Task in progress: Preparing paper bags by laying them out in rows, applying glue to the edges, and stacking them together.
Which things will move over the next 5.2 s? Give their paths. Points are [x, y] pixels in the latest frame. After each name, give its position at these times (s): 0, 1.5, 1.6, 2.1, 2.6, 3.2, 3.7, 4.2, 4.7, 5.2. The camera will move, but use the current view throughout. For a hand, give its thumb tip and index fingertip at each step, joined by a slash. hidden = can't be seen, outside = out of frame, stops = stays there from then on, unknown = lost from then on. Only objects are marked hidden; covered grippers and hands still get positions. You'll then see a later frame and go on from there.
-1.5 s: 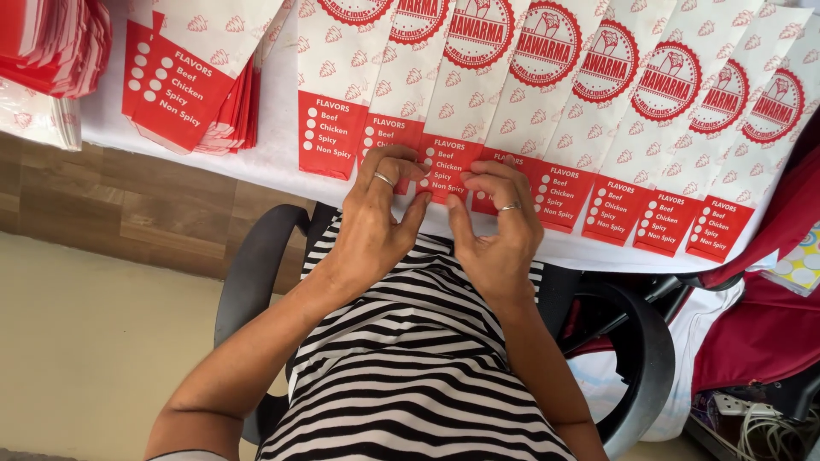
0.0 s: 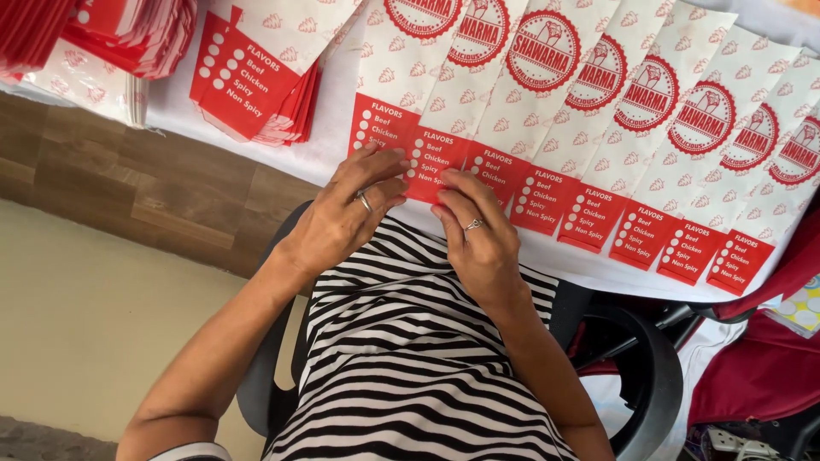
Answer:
left hand: [406, 192]/[407, 184] [401, 179]/[400, 171] [398, 184]/[404, 180] [347, 179]/[350, 156] [342, 170]/[346, 162] [348, 160]/[333, 138] [367, 162]/[335, 139] [333, 153]/[318, 141] [347, 155]/[328, 145] [352, 169]/[374, 172]
right hand: [435, 203]/[437, 193] [446, 189]/[448, 184] [447, 189]/[448, 182] [375, 184]/[377, 172] [373, 182]/[378, 180] [368, 167]/[381, 165] [378, 173]/[384, 170] [377, 173]/[389, 168] [386, 177]/[389, 170] [535, 201]/[576, 169]

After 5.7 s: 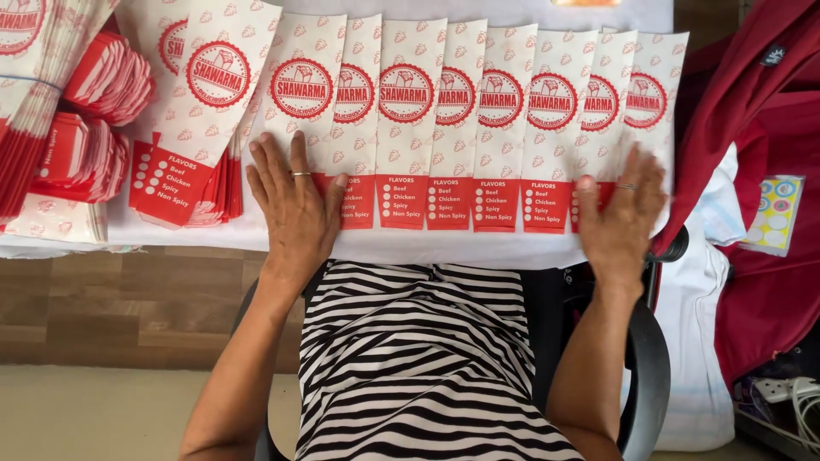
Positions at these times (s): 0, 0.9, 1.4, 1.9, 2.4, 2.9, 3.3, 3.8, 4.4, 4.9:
round brown pad with tan edges: hidden hidden outside outside [502, 277] [496, 289] [494, 290] [491, 287] [486, 280] [487, 290]
left hand: [346, 177]/[297, 136] [363, 194]/[326, 149] [427, 128]/[409, 85] [431, 133]/[420, 101] [512, 310]/[515, 304] [481, 293]/[473, 289] [479, 301]/[482, 291] [484, 295]/[474, 288] [464, 296]/[454, 296] [458, 304]/[442, 308]
right hand: [579, 182]/[637, 147] [538, 201]/[575, 166] outside outside [525, 300]/[531, 276] [502, 311]/[493, 298] [497, 317]/[508, 299] [499, 302]/[505, 306] [491, 297]/[513, 305] [531, 312]/[525, 287]

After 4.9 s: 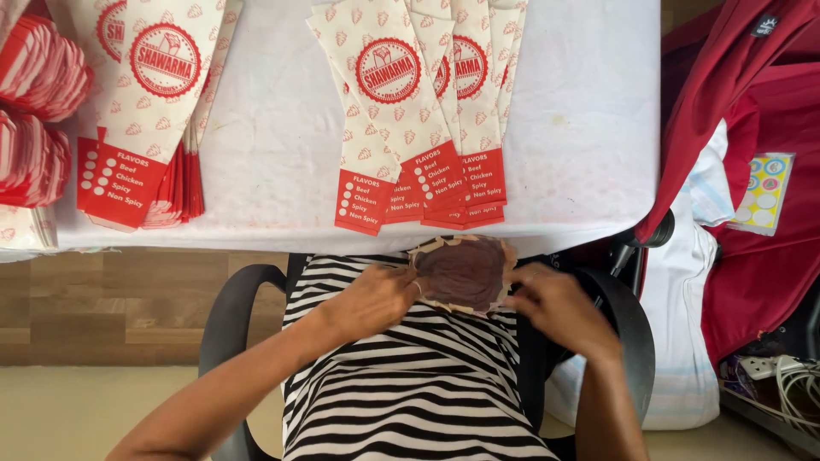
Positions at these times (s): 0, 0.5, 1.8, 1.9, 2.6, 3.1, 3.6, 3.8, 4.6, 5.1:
bunch of red and white shawarma paper bags: [423, 113] [416, 110] [406, 80] [416, 83] [419, 116] [431, 113] [425, 137] stops
left hand: [431, 288]/[415, 292] [418, 133]/[365, 99] [360, 78]/[359, 88] [387, 85]/[380, 86] [354, 123]/[312, 65] [360, 121]/[319, 69] [369, 128]/[332, 70] stops
right hand: [507, 292]/[501, 267] [427, 120]/[470, 89] [494, 152]/[578, 79] [478, 166]/[574, 92] [542, 132]/[554, 124] [575, 144]/[600, 106] [617, 147]/[600, 102] [609, 138]/[584, 98] [566, 142]/[573, 135] [568, 142]/[573, 142]

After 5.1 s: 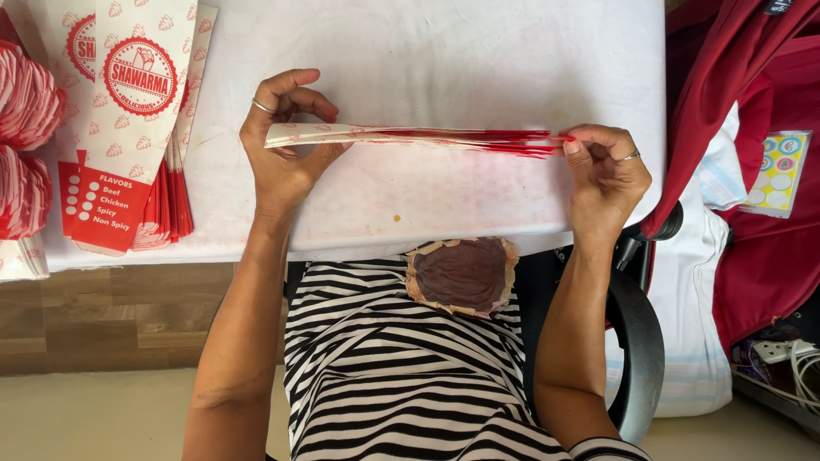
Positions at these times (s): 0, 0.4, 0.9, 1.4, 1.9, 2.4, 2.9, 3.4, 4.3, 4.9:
bunch of red and white shawarma paper bags: [413, 136] [409, 136] [409, 136] [407, 133] [409, 132] [413, 142] [437, 173] [370, 280] [414, 225] [358, 232]
left hand: [355, 131]/[314, 80] [356, 131]/[316, 79] [355, 130]/[315, 78] [355, 128]/[316, 78] [355, 127]/[317, 78] [356, 137]/[331, 87] [343, 166]/[296, 100] [569, 347]/[564, 335] [473, 210]/[481, 159] [367, 148]/[355, 138]
right hand: [567, 138]/[573, 138] [548, 148]/[555, 144] [560, 138]/[566, 141] [545, 154]/[553, 150] [556, 152]/[572, 118] [513, 159]/[541, 113] [571, 185]/[610, 151] [550, 309]/[604, 270] [493, 189]/[506, 170] [430, 151]/[384, 102]

